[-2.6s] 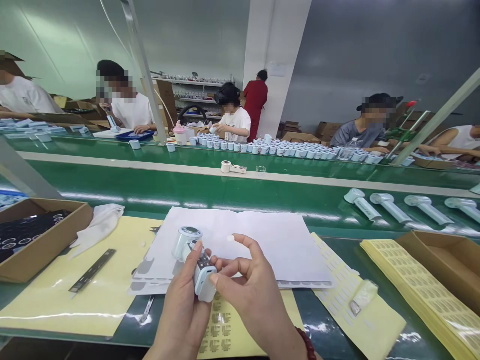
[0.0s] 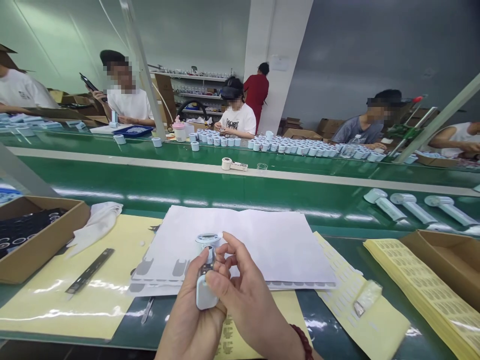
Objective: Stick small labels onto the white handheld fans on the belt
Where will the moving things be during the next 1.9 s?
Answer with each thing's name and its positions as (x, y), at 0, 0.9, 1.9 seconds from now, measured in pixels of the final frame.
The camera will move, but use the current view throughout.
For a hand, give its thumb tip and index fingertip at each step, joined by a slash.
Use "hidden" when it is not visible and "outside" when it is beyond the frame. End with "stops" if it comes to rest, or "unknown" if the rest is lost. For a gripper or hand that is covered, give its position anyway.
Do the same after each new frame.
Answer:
pale blue-white handheld fan: (206, 269) (200, 271) (204, 293)
right hand: (209, 276)/(223, 235) (211, 330)/(232, 241) (228, 320)/(231, 324)

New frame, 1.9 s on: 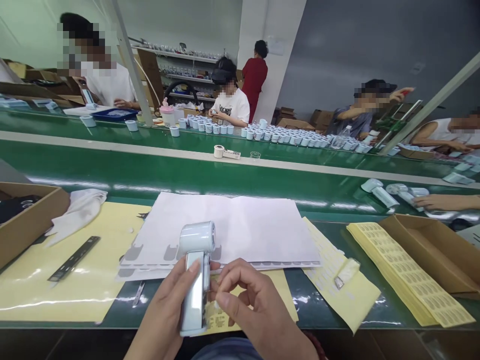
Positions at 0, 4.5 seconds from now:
pale blue-white handheld fan: (195, 275) (188, 203)
mostly used white label sheet: (229, 230) (217, 227)
right hand: (218, 297)/(221, 301) (219, 239)/(198, 215)

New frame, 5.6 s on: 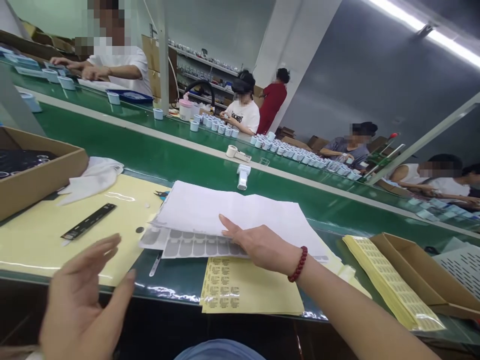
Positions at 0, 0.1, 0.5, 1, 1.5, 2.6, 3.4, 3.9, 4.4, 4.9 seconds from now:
mostly used white label sheet: (236, 215) (244, 213) (249, 172) hidden hidden hidden hidden hidden hidden hidden
bunch of grey label sheets: (221, 252) (221, 252) (221, 252) (240, 225) (251, 219) (251, 208) (242, 172) (262, 135) (270, 151) (278, 151)
right hand: (248, 244)/(219, 219) (246, 231)/(229, 205) (281, 185)/(277, 158) (257, 252)/(255, 228) (248, 231)/(233, 212) (251, 221)/(237, 184) (266, 194)/(270, 164) (304, 165)/(303, 134) (299, 168)/(305, 140) (305, 166)/(306, 143)

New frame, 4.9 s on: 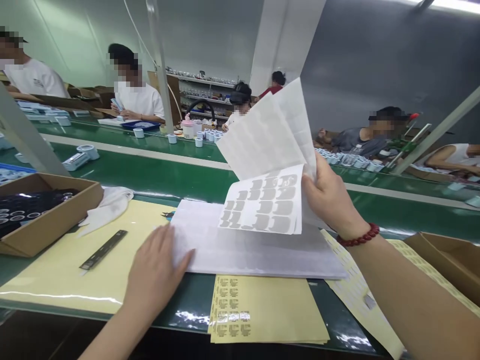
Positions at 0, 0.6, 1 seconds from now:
bunch of grey label sheets: (271, 160) (279, 164) (282, 165)
left hand: (192, 249)/(178, 234) (184, 224)/(162, 232) (179, 249)/(171, 236)

